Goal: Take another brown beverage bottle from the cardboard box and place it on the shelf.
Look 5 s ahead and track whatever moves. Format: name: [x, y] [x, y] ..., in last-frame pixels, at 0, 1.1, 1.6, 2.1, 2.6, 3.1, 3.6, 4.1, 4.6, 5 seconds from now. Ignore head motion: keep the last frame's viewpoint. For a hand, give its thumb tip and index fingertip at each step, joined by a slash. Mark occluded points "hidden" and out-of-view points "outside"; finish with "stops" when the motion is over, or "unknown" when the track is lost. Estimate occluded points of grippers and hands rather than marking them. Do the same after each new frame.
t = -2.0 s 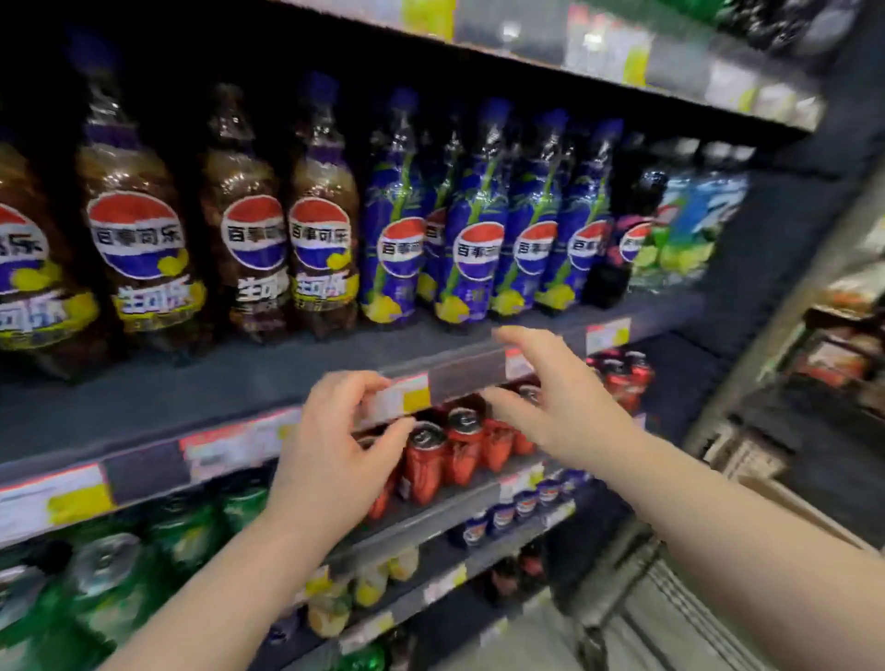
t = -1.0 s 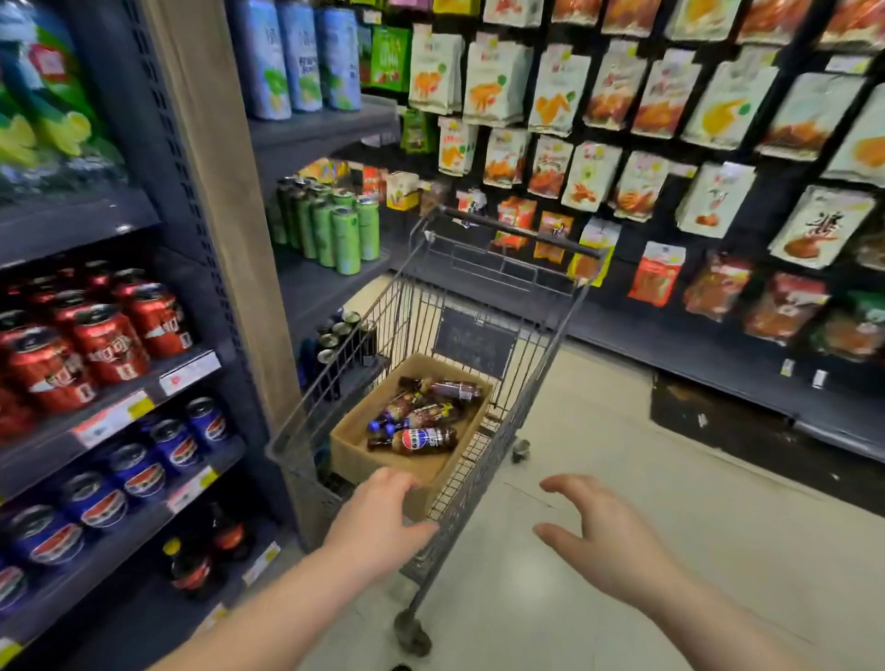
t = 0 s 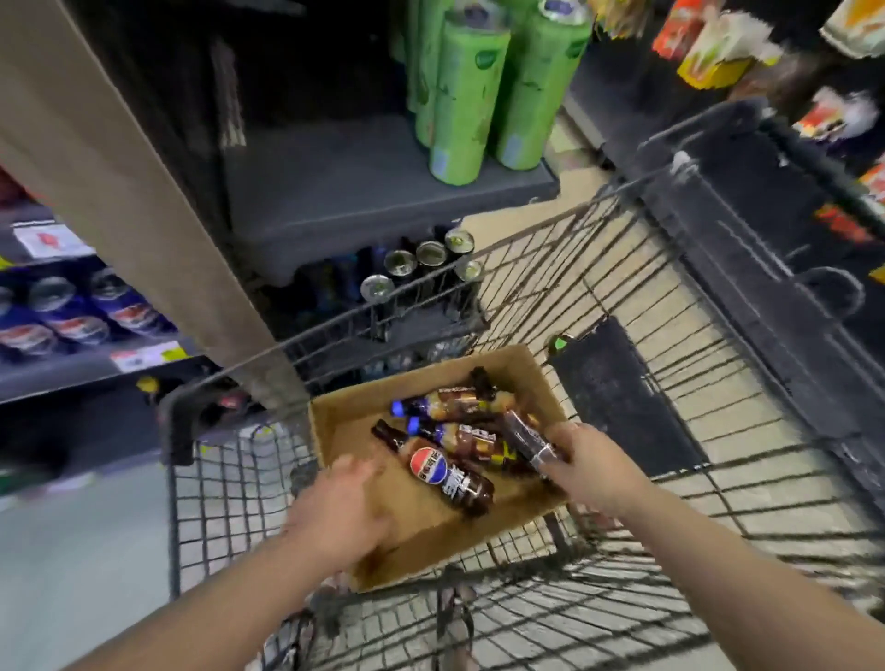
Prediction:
brown Pepsi bottle with black cap: [520, 429] [517, 427] [518, 425] [458, 407] hidden hidden hidden hidden hidden hidden
brown Pepsi bottle with black cap: [437, 469] [438, 466] [431, 463] [304, 476] hidden hidden hidden hidden hidden hidden
left hand: [400, 513]/[384, 452] [444, 446]/[418, 474] [443, 446]/[409, 463] [339, 459]/[289, 448] unknown
right hand: [537, 463]/[541, 448] [492, 431]/[516, 397] [493, 427]/[515, 394] [422, 413]/[439, 352] unknown

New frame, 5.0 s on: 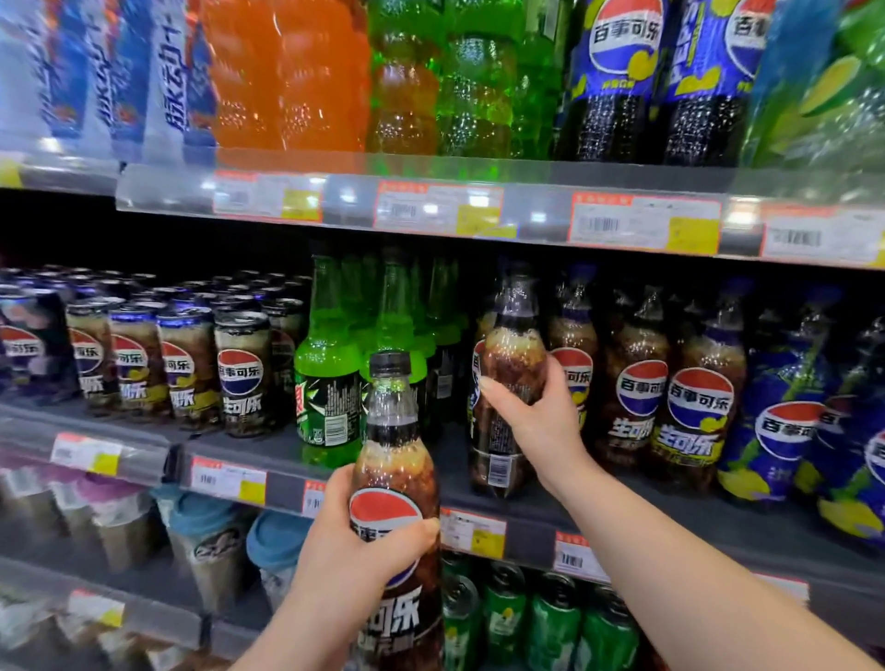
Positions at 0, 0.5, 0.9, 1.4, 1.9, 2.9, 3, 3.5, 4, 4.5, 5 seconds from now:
brown Pepsi bottle with black cap: [394, 533] [399, 538] [384, 532] [385, 521] [436, 535] [660, 396] [636, 396] [604, 395] [595, 392] [593, 392] [585, 392]
left hand: [447, 532]/[396, 467] [448, 542]/[398, 461] [438, 520]/[391, 472] [442, 516]/[400, 461] [492, 548]/[456, 476] [531, 484]/[511, 472] [528, 483]/[511, 477] [526, 492]/[516, 486] [526, 492]/[514, 484] [527, 488]/[515, 481] [702, 655]/[676, 614]
right hand: [476, 382]/[512, 346] [479, 423]/[527, 381] [479, 437]/[515, 395] [473, 452]/[500, 413] [536, 413]/[548, 398] [612, 384]/[633, 348] [592, 385]/[607, 348] [567, 448]/[600, 389] [575, 450]/[577, 393] [578, 448]/[589, 389] outside/[832, 616]

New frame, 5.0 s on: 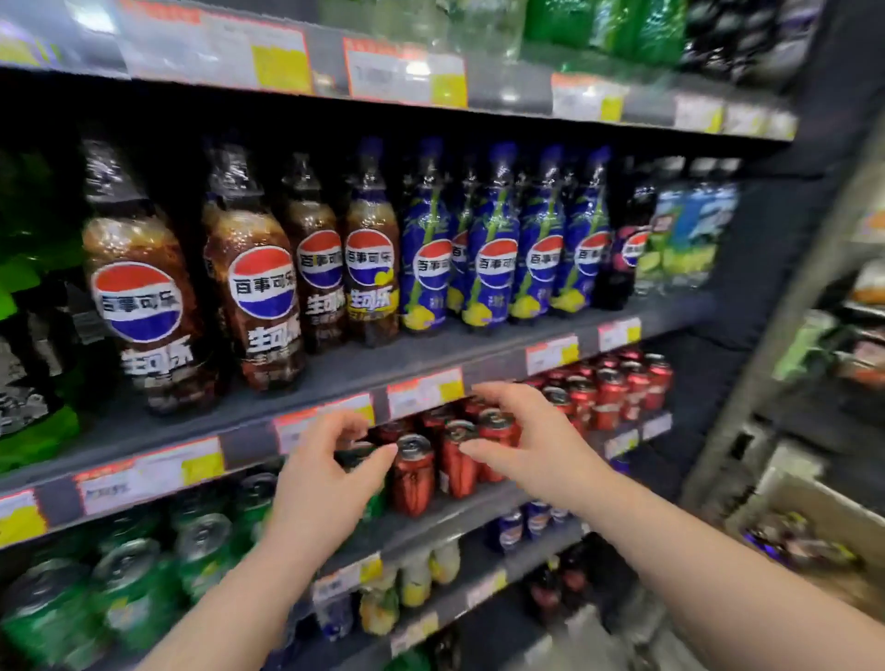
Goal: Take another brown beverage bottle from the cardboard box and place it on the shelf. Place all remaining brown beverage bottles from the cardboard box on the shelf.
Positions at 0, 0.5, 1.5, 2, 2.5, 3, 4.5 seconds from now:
brown Pepsi bottle with blue cap: hidden [818, 558] [818, 558] [818, 558] [816, 557] [801, 574] [804, 574]
brown Pepsi bottle with blue cap: hidden [778, 533] [778, 533] [778, 533] [778, 533] [778, 533] [806, 567]
left hand: [403, 447]/[381, 430] [880, 648]/[836, 591] outside outside/[872, 525] [881, 562]/[845, 553] [859, 577]/[818, 567] [835, 551]/[808, 549]
right hand: [461, 440]/[469, 379] outside outside outside [868, 553]/[844, 543] [845, 574]/[811, 551] [844, 576]/[800, 548]

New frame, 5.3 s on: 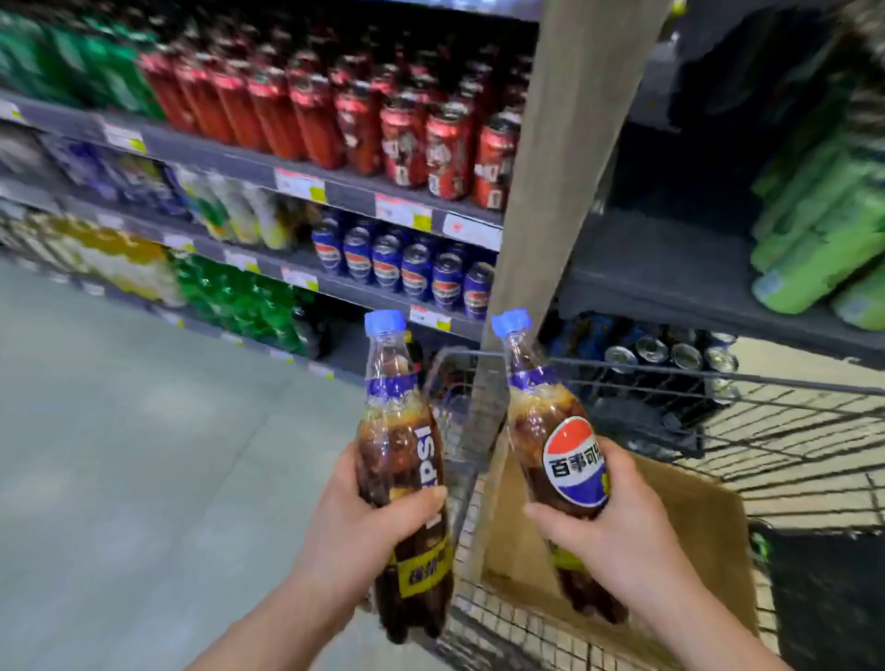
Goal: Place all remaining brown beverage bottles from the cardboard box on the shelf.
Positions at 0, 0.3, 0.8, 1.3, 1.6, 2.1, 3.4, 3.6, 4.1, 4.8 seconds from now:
brown Pepsi bottle with blue cap: [404, 484] outside outside outside outside outside outside outside outside outside
brown Pepsi bottle with blue cap: [564, 470] [220, 403] outside outside outside outside outside outside outside outside
left hand: [445, 505]/[409, 450] outside outside outside outside outside outside outside outside outside
right hand: [523, 506]/[569, 438] [116, 472]/[187, 371] outside outside outside outside outside outside outside outside

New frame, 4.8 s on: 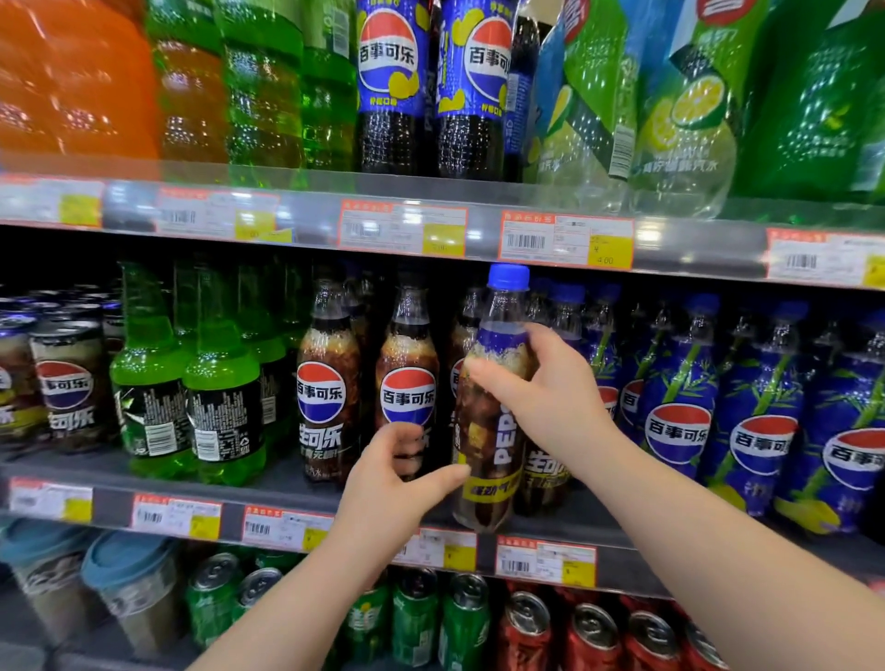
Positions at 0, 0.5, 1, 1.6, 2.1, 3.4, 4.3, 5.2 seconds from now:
brown Pepsi bottle with blue cap: [494, 404] [474, 396] [482, 398] [478, 393] [471, 388] [471, 393] stops
left hand: [468, 464]/[428, 424] [456, 471]/[427, 448] [448, 445]/[429, 428] [471, 440]/[447, 394] [474, 448]/[443, 399] [424, 444]/[379, 378] [372, 432]/[298, 373] [355, 457]/[308, 375]
right hand: [464, 357]/[486, 329] [442, 352]/[482, 325] [460, 308]/[503, 295] [454, 309]/[494, 286] [461, 316]/[476, 296] [452, 329]/[479, 297] [445, 338]/[457, 279] [379, 308]/[421, 287]

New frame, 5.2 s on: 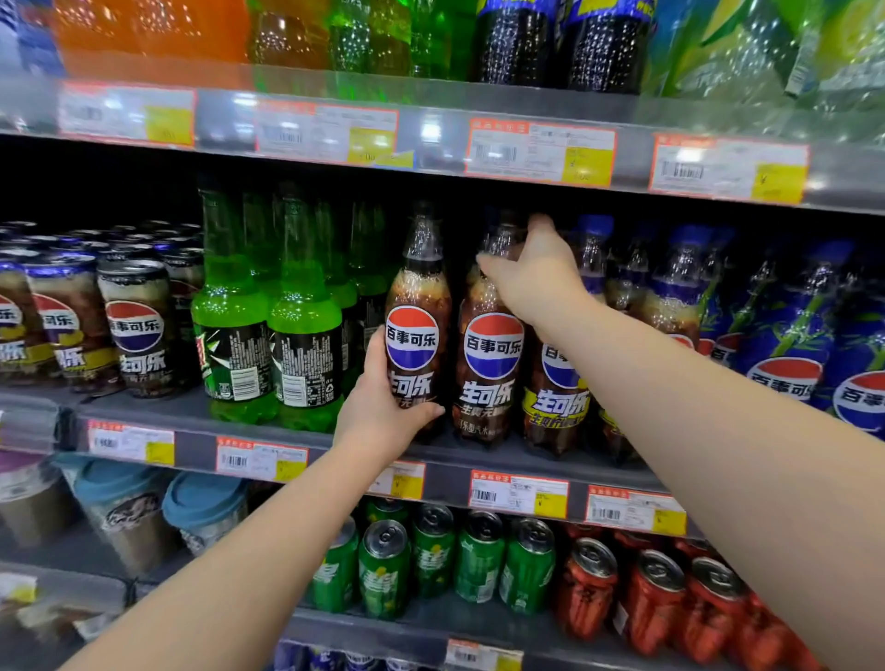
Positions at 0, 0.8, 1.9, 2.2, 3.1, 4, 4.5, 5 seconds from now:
brown Pepsi bottle with blue cap: [661, 332] [661, 332] [659, 352] [667, 338] stops
blue bamboo-print Pepsi bottle: [709, 297] [709, 297] [709, 297] [709, 297] [702, 358] [719, 364] stops
blue bamboo-print Pepsi bottle: [766, 322] [766, 322] [766, 322] [766, 322] [766, 322] [766, 322] [805, 365] [797, 366]
left hand: [440, 408]/[387, 324] [442, 402]/[369, 324] [592, 422]/[552, 348] [607, 414]/[568, 342] [658, 424]/[649, 331] [664, 427]/[656, 342] [777, 376]/[736, 303] [713, 390]/[716, 316]
right hand: [476, 251]/[514, 231] [508, 261]/[535, 213] [620, 357]/[661, 295] [686, 299]/[706, 277] [701, 284]/[721, 267] [713, 291]/[736, 268] [785, 281]/[817, 257] [784, 292]/[812, 253]

